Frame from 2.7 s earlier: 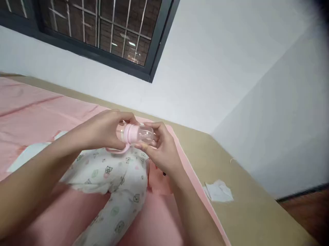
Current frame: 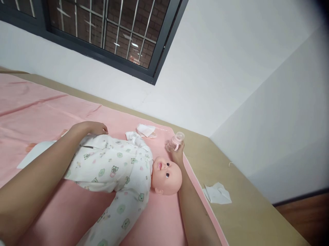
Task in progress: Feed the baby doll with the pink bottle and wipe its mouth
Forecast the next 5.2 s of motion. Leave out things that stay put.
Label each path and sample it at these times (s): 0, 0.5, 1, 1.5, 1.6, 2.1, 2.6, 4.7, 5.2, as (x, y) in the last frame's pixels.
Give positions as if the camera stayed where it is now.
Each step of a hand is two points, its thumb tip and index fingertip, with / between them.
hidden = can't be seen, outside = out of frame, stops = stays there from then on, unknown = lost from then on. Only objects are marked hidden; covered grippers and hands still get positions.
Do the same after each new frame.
right hand: (169, 145)/(182, 139) (171, 144)/(180, 140) (173, 143)/(177, 140) (179, 143)/(175, 145) (180, 143)/(176, 146) (177, 145)/(178, 142) (173, 146)/(178, 142) unknown

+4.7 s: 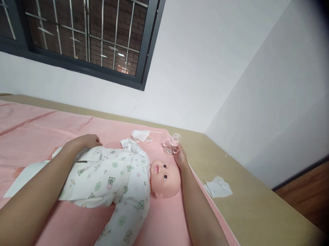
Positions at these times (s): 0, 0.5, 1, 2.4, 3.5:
pink baby bottle with handles: hidden (171, 146) (171, 146) (137, 135) (137, 140)
clear bottle cap: hidden (176, 138) (176, 138) (152, 130) (151, 133)
left hand: (102, 146)/(99, 145) (102, 146)/(99, 145) (102, 146)/(99, 145) (135, 142)/(137, 122) (134, 146)/(143, 131)

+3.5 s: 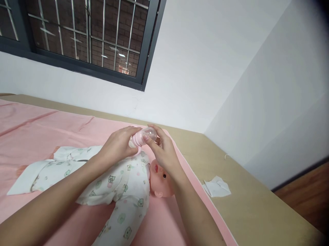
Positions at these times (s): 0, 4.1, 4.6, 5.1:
pink baby bottle with handles: (137, 139) (95, 136) stops
clear bottle cap: (151, 133) (169, 149) stops
baby doll in white printed pajamas: (116, 177) (115, 184) (108, 174) (109, 174)
left hand: (134, 146)/(143, 131) (172, 143)/(165, 154) (108, 124)/(104, 116) (100, 136)/(97, 130)

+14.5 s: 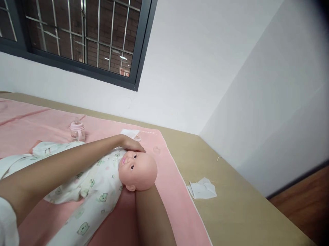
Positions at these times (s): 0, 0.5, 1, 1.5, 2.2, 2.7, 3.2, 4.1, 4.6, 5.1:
baby doll in white printed pajamas: (91, 178) (91, 180) (95, 180) (96, 175) (87, 168) stops
white wipe: (130, 133) (130, 133) (130, 133) (130, 133) (130, 133) (130, 133) (135, 136) (123, 156) (116, 158) (122, 172)
left hand: (146, 155)/(141, 163) (149, 156)/(145, 162) (148, 159)/(146, 162) (146, 148)/(145, 152) (107, 129)/(108, 132) (103, 125)/(105, 129) (102, 126)/(104, 130) (109, 151)/(120, 134) (106, 151)/(107, 149) (122, 162)/(115, 163)

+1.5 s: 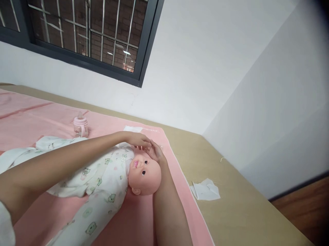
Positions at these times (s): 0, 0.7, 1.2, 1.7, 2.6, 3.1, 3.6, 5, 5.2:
baby doll in white printed pajamas: (100, 173) (91, 165) stops
white wipe: (133, 129) (133, 129) (133, 129) (139, 134) (127, 154) (121, 156) (126, 170) (133, 168) (134, 168)
left hand: (151, 147)/(149, 150) (111, 126)/(112, 129) (107, 122)/(109, 126) (107, 122)/(108, 127) (115, 149)/(126, 131) (111, 150)/(112, 147) (128, 161)/(120, 161) (125, 158)/(132, 160) (121, 158)/(132, 161)
right hand: (150, 140)/(146, 138) (141, 137)/(138, 134) (140, 137)/(136, 134) (147, 134)/(144, 133) (121, 144)/(121, 136) (125, 139)/(123, 129) (140, 133)/(140, 132) (143, 142)/(143, 143) (144, 142)/(143, 143)

